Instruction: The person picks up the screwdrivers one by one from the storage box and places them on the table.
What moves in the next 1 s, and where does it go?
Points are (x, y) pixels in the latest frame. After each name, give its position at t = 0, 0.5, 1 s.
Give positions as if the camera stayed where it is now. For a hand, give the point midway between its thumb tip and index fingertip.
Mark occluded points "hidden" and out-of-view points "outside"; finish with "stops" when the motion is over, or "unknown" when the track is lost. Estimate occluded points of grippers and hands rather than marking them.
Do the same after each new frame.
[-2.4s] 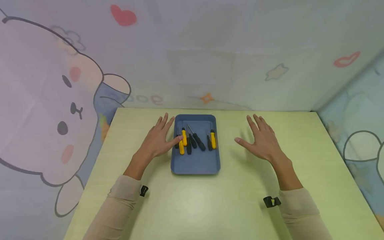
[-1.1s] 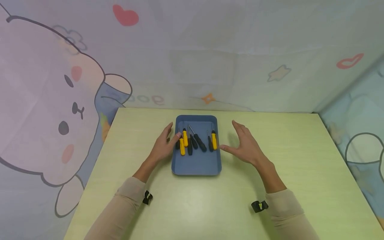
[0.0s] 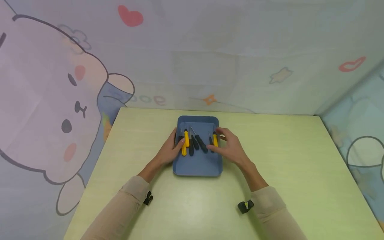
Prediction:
right hand: (209, 136) (200, 137) (198, 138)

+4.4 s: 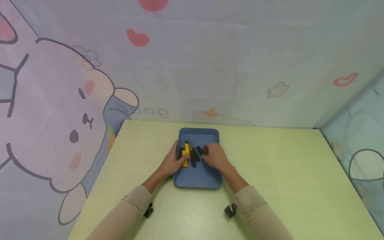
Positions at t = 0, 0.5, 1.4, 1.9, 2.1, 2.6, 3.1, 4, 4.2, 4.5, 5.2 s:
large black screwdriver: (199, 149) (205, 143) (212, 141) (218, 142) (220, 143) (224, 148) (227, 150) (230, 153) stops
right hand: (201, 151) (206, 145) (213, 144) (217, 146) (218, 147) (223, 151) (227, 154) (229, 156) stops

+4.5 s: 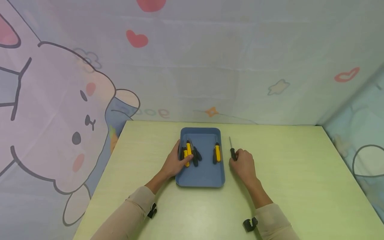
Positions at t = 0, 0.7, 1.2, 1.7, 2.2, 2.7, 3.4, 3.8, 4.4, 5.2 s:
right hand: (231, 155) (231, 155) (230, 150) (224, 145) (213, 145) (205, 146) (197, 148) (197, 150) stops

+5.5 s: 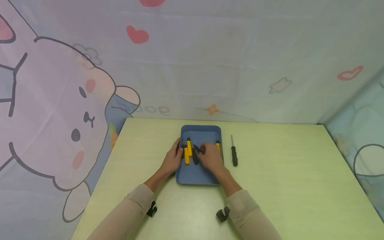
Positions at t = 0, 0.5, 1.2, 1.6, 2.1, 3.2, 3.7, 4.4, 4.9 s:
small black screwdriver: (199, 149) (201, 146) (204, 143) (206, 141) (210, 139) (218, 139) (223, 140) (230, 141) (235, 142)
right hand: (198, 148) (202, 146) (205, 144) (207, 144) (210, 144) (218, 143) (221, 143) (228, 144) (233, 146)

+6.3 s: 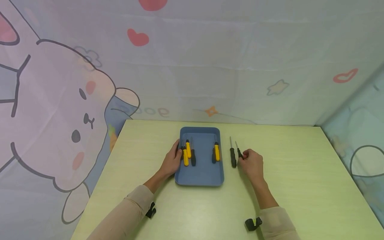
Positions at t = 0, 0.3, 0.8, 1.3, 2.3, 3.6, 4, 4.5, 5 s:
right hand: (238, 154) (238, 155) (238, 155) (238, 151) (223, 140) (199, 142) (196, 145) (192, 148) (191, 151)

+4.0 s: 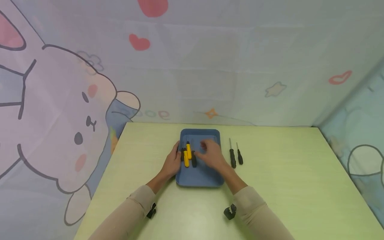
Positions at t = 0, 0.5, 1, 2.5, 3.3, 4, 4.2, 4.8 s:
medium black screwdriver: (193, 154) (193, 154) (193, 154) (193, 153) (196, 150) (203, 149) (203, 149) (206, 148)
right hand: (197, 146) (193, 150) (191, 152) (191, 155) (193, 152) (200, 150) (201, 150) (204, 149)

